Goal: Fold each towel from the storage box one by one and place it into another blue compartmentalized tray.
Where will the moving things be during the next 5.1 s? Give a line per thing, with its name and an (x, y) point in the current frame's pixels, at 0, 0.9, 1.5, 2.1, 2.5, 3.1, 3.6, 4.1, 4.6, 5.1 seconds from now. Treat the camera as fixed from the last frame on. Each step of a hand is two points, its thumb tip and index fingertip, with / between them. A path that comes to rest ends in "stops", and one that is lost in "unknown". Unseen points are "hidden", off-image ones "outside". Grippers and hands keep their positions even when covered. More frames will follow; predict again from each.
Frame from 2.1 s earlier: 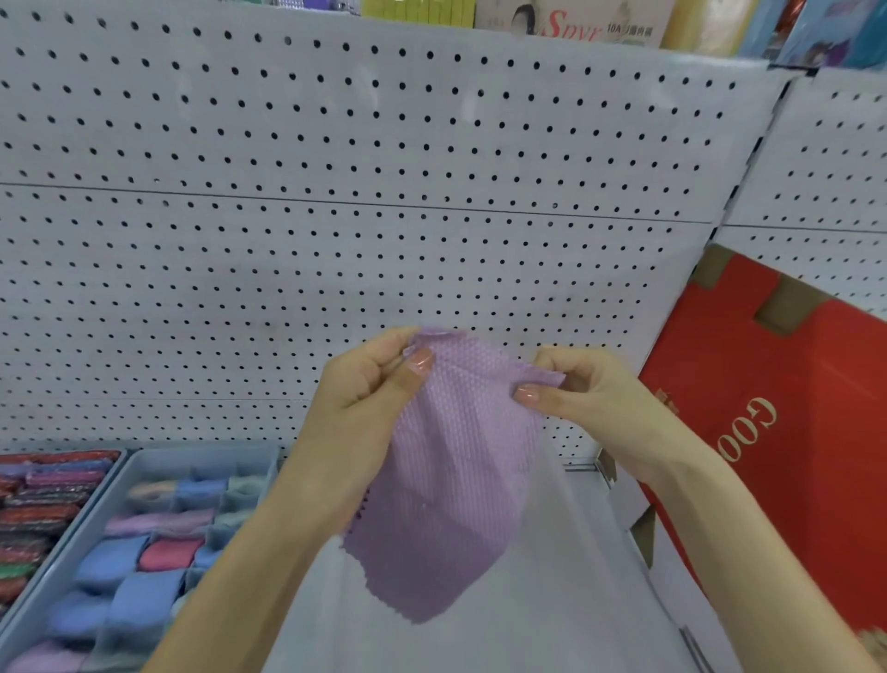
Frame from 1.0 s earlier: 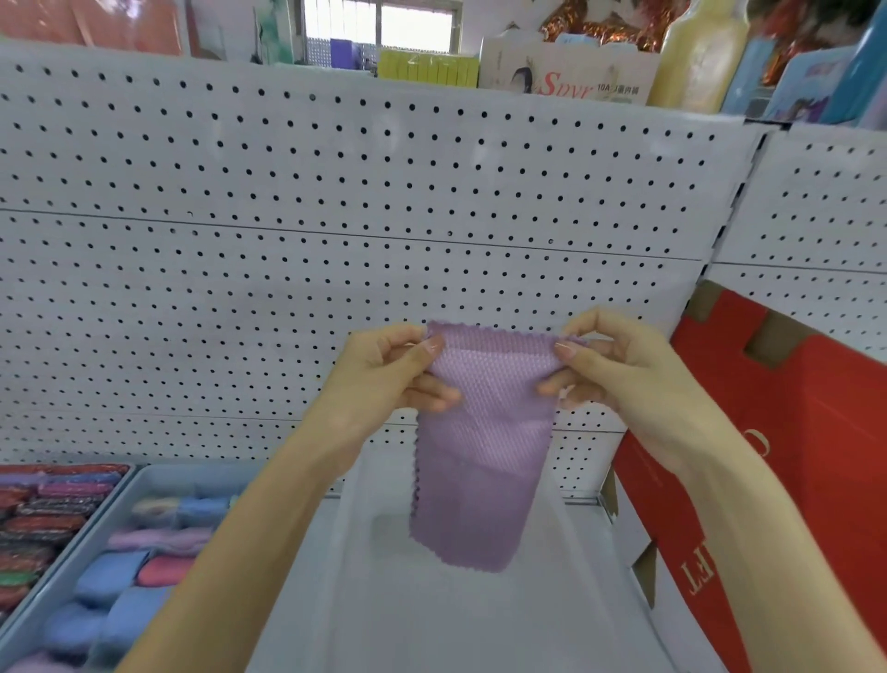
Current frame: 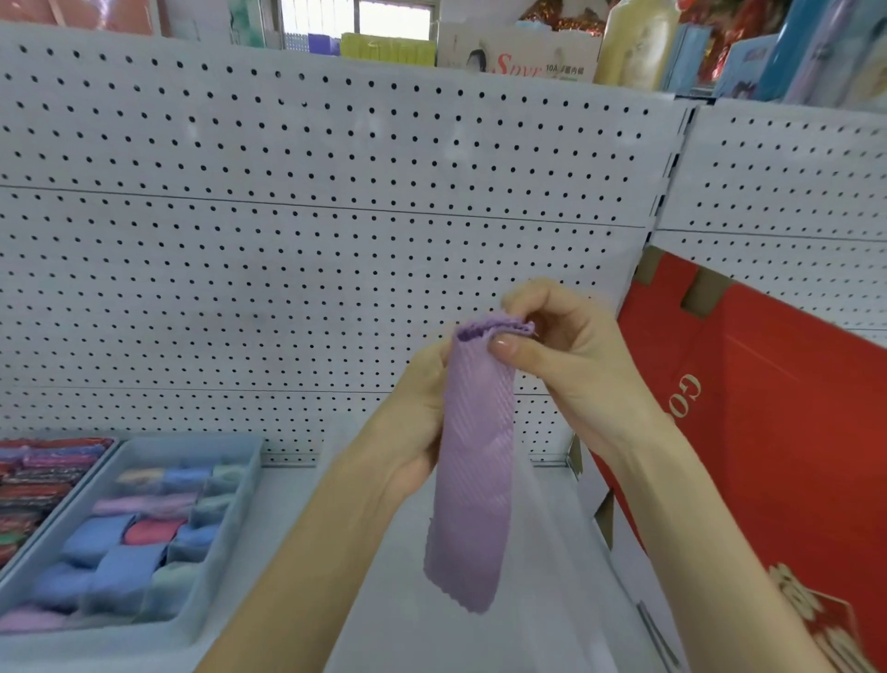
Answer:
lilac towel: (475, 465) (481, 537) (436, 524) (429, 503) (434, 530) (426, 517) (421, 493) (414, 509) (302, 526) (111, 550)
left hand: (517, 351)/(538, 369) (483, 474)/(510, 456) (434, 457)/(460, 456) (421, 481)/(426, 438) (456, 502)/(449, 476) (423, 488)/(437, 489) (407, 514)/(419, 499) (414, 528)/(409, 480) (310, 545)/(304, 500) (117, 532)/(104, 551)
right hand: (482, 347)/(503, 333) (503, 390)/(500, 401) (441, 475)/(439, 489) (442, 480)/(442, 448) (451, 462)/(446, 465) (423, 522)/(424, 520) (434, 517)/(419, 505) (421, 543)/(414, 483) (313, 527)/(306, 508) (116, 557)/(134, 536)

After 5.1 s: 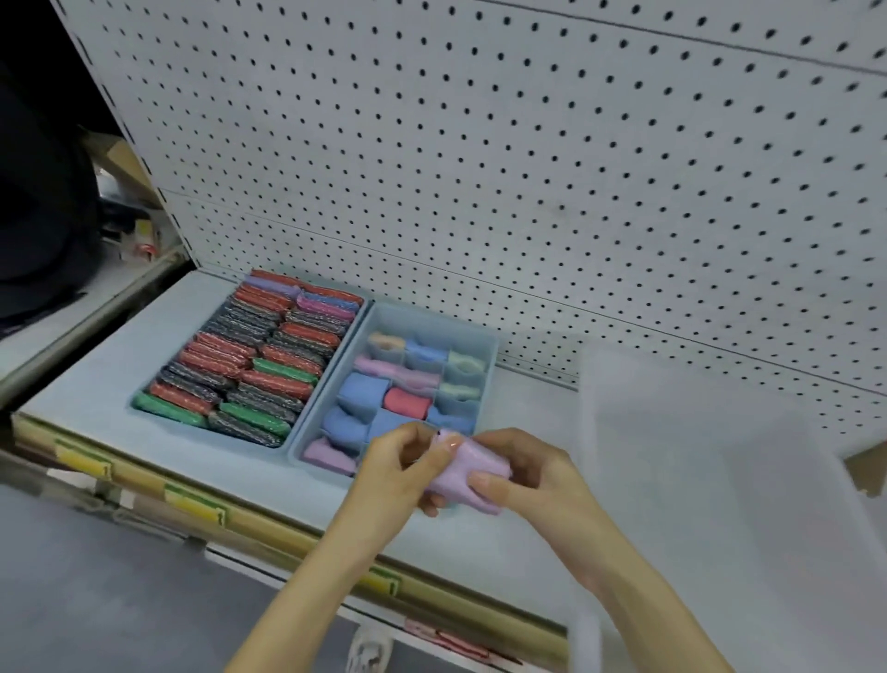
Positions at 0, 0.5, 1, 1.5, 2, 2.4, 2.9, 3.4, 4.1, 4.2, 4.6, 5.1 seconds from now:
lilac towel: (468, 470) (373, 479) (399, 471) (394, 479) (402, 475) (409, 473) stops
left hand: (452, 440)/(445, 458) (381, 483)/(369, 457) (334, 452)/(346, 471) (330, 442)/(348, 447) (334, 402)/(339, 396) (335, 400)/(340, 400) (334, 398)/(340, 400) (334, 399)/(340, 402) (333, 397)/(339, 386) (332, 398)/(334, 373) (321, 394)/(327, 369) (320, 390)/(327, 370)
right hand: (474, 480)/(467, 449) (392, 487)/(395, 470) (416, 474)/(420, 477) (404, 473)/(426, 498) (381, 435)/(390, 423) (389, 431)/(393, 441) (388, 431)/(398, 425) (411, 433)/(395, 423) (412, 399)/(411, 408) (409, 379)/(410, 388) (361, 393)/(367, 400) (364, 388)/(369, 382)

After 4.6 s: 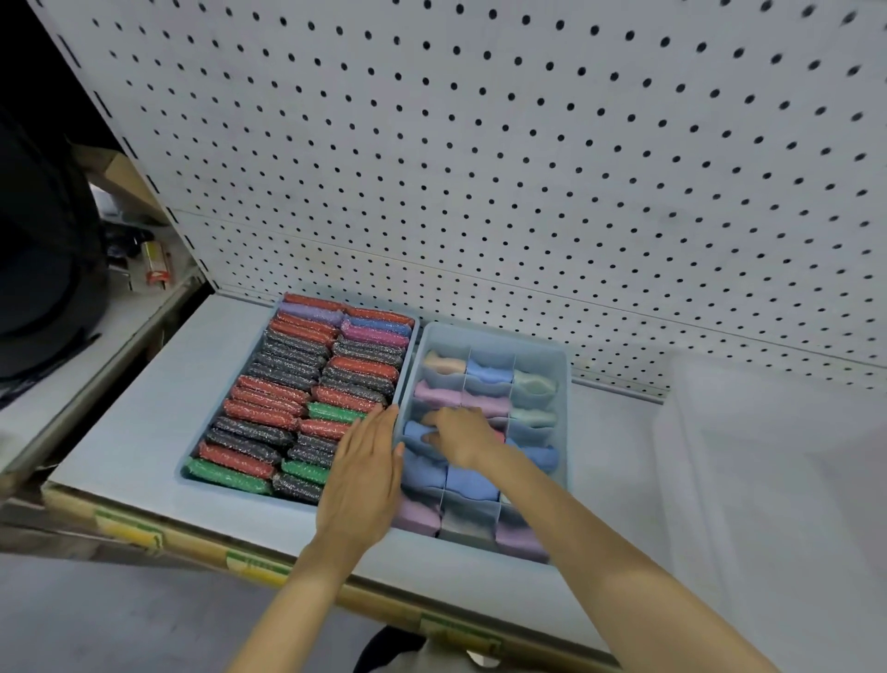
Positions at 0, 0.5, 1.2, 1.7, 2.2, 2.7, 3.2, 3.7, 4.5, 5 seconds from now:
left hand: (395, 443)/(394, 410) (396, 442)/(394, 411) (398, 442)/(392, 411) (397, 443)/(391, 411) (395, 442)/(391, 411) (385, 440)/(382, 411) (367, 433)/(370, 420) (369, 435)/(370, 424) (376, 460)/(389, 420) (383, 455)/(392, 422)
right hand: (427, 429)/(432, 433) (430, 423)/(432, 414) (479, 405)/(473, 412) (547, 443)/(529, 443) (528, 456)/(529, 459) (526, 467)/(513, 465) (410, 504)/(417, 523) (414, 460)/(417, 459) (443, 397)/(438, 391) (484, 403)/(473, 401)

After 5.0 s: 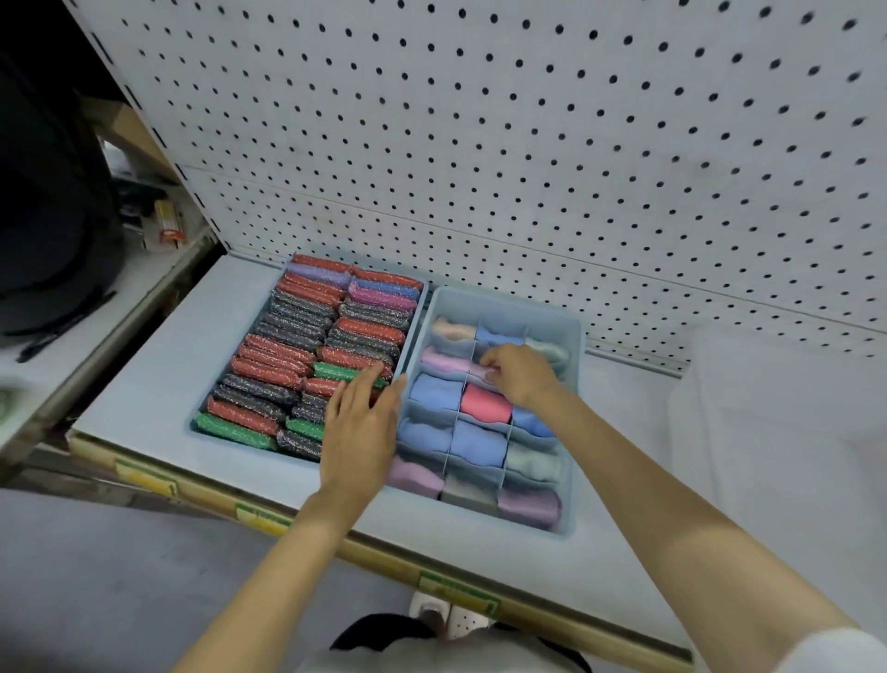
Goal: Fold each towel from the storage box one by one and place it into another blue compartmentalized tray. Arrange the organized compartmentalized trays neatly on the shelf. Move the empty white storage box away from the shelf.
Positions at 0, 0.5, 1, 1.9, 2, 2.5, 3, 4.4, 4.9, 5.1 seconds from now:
white plastic storage box: (801, 486) (801, 486) (801, 486) (801, 486) (801, 486) (801, 486) (801, 486) outside outside outside
left hand: (386, 416)/(396, 385) (306, 343)/(302, 307) (303, 293)/(314, 273) (292, 368)/(306, 338) (290, 364)/(307, 334) (280, 363)/(301, 330) (343, 365)/(360, 362) (686, 619)/(683, 546) outside outside
right hand: (492, 369)/(481, 367) (362, 332)/(368, 299) (349, 293)/(376, 284) (319, 361)/(352, 346) (317, 361)/(352, 346) (312, 369)/(351, 335) (454, 425)/(438, 404) outside (384, 564)/(454, 510) outside/(95, 533)

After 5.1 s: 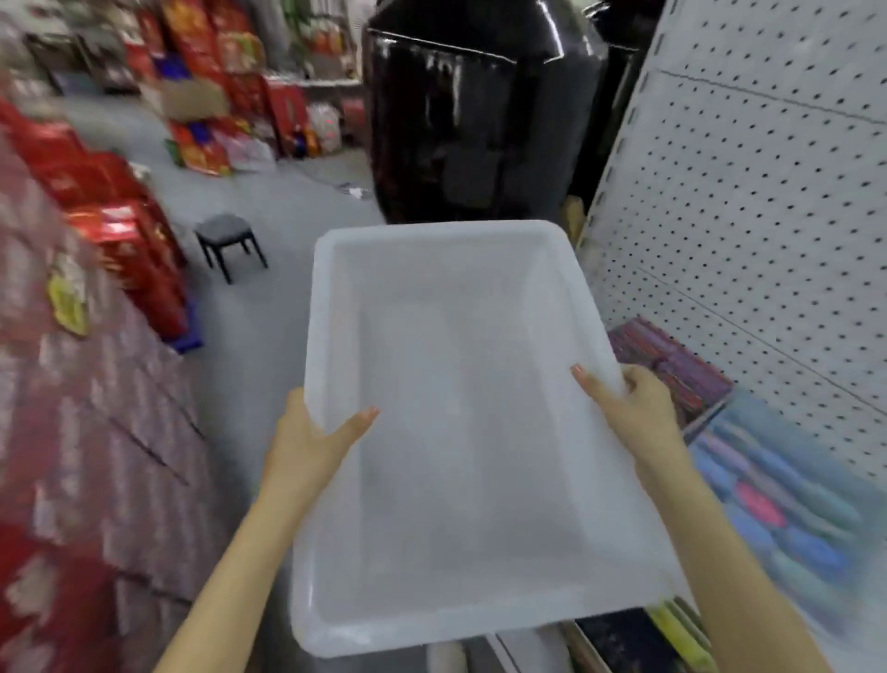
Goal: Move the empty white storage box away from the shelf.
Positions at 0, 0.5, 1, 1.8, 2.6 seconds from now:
white plastic storage box: (464, 430) (286, 364) (211, 278) (148, 193) (55, 207)
left hand: (377, 406)/(339, 389) (181, 331)/(160, 366) (113, 229)/(111, 260) (85, 166)/(81, 173) (25, 185)/(26, 208)
right hand: (572, 365)/(592, 373) (332, 275)/(353, 275) (243, 203)/(260, 213) (152, 143)/(166, 153) (42, 163)/(47, 163)

